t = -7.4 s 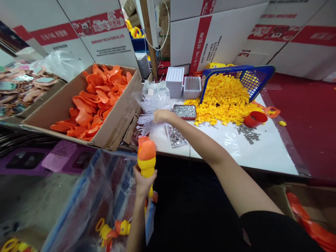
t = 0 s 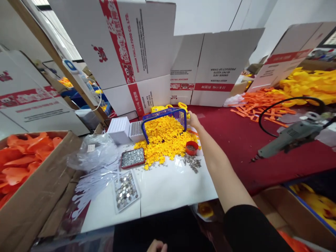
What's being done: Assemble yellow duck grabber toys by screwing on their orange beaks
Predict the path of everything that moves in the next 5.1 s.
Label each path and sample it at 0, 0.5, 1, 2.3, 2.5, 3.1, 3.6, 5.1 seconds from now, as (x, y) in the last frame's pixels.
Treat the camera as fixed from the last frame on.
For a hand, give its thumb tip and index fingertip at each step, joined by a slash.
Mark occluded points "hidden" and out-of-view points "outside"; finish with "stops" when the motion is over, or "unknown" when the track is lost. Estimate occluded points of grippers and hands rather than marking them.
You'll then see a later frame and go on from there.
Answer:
yellow duck grabber body: (181, 110) (203, 106) outside outside outside outside outside (76, 237)
right hand: (183, 115)/(184, 113) (198, 132)/(207, 122) (158, 234)/outside (137, 194)/(132, 196) (134, 195)/(131, 195) (138, 199)/(130, 200) (137, 191)/(132, 193) (108, 187)/(107, 187)

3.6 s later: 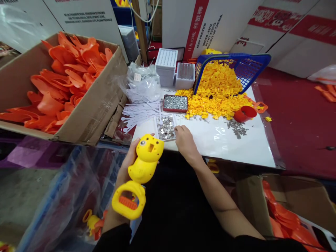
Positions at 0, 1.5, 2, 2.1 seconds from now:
yellow duck grabber body: (142, 170) (134, 144) (137, 140) (136, 142)
left hand: (142, 135)/(153, 134) (124, 120)/(139, 119) (128, 116)/(143, 114) (126, 117)/(142, 115)
right hand: (179, 133)/(172, 132) (154, 120)/(152, 120) (175, 135)/(172, 134) (173, 135)/(171, 134)

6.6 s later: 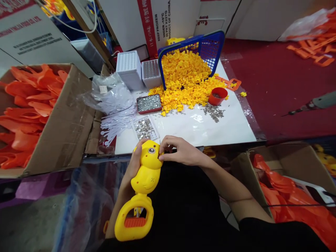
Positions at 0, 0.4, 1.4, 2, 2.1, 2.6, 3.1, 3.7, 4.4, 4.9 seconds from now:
yellow duck grabber body: (136, 180) (132, 183) (139, 179) (151, 172) (152, 171) (168, 149) (176, 148) (182, 149) (180, 146) (183, 145)
small yellow battery cover: hidden hidden hidden hidden hidden hidden hidden (202, 126) (185, 128) (185, 129)
right hand: (158, 158)/(160, 156) (153, 130)/(151, 132) (149, 155)/(144, 160) (154, 153)/(148, 138) (156, 149)/(149, 136) (163, 116)/(159, 118) (172, 112)/(166, 115) (210, 130)/(202, 127) (187, 134)/(183, 131) (187, 134)/(182, 130)

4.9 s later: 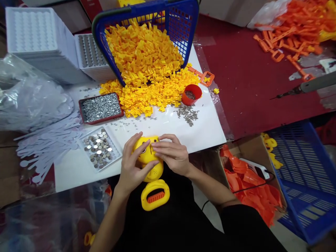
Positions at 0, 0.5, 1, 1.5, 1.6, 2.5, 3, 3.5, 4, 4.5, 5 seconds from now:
yellow duck grabber body: (153, 169) (154, 169) (156, 170) (159, 171) (159, 171) (160, 171) (164, 171) (165, 169) (171, 169) (185, 165) (183, 165)
gray electric screwdriver: (321, 83) (321, 83) (321, 83) (321, 83) (321, 83) (321, 83) (321, 83) (321, 83) outside hidden hidden
left hand: (154, 157)/(150, 141) (150, 157)/(149, 143) (153, 154)/(157, 150) (159, 156)/(162, 152) (158, 156)/(161, 152) (159, 154)/(158, 151) (162, 154)/(166, 151) (161, 153)/(165, 152) (173, 151)/(177, 149) (187, 146)/(189, 147) (188, 146)/(191, 146)
right hand: (157, 153)/(149, 151) (167, 142)/(159, 136) (180, 115)/(179, 118) (183, 116)/(179, 118) (182, 115)/(179, 117) (183, 124)/(183, 126) (169, 152)/(162, 145) (200, 148)/(195, 141) (310, 96)/(309, 101) (278, 134)/(238, 108) (280, 157)/(271, 141)

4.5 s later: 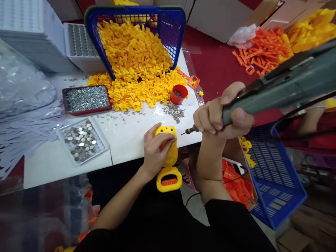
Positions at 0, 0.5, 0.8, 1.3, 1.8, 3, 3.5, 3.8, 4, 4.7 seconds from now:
yellow duck grabber body: (169, 155) (167, 155) (167, 155) (167, 155) (168, 154) (170, 156) (164, 157) (162, 158) (162, 159) (146, 166)
gray electric screwdriver: (278, 90) (256, 122) (252, 125) (250, 127) (251, 128) (263, 108) (322, 94) stops
left hand: (172, 138)/(174, 139) (173, 138)/(175, 138) (174, 138)/(176, 138) (175, 139)/(177, 135) (177, 140)/(177, 133) (175, 142)/(177, 138) (170, 144)/(172, 141) (169, 143)/(168, 133) (170, 150)/(162, 126) (154, 154)/(143, 129)
right hand: (233, 114)/(210, 99) (233, 130)/(232, 124) (230, 133)/(228, 124) (228, 133)/(227, 128) (219, 135)/(222, 130) (233, 105)/(238, 100) (254, 126)/(264, 119) (208, 146)/(211, 145) (210, 149)/(214, 146) (165, 145)/(173, 119)

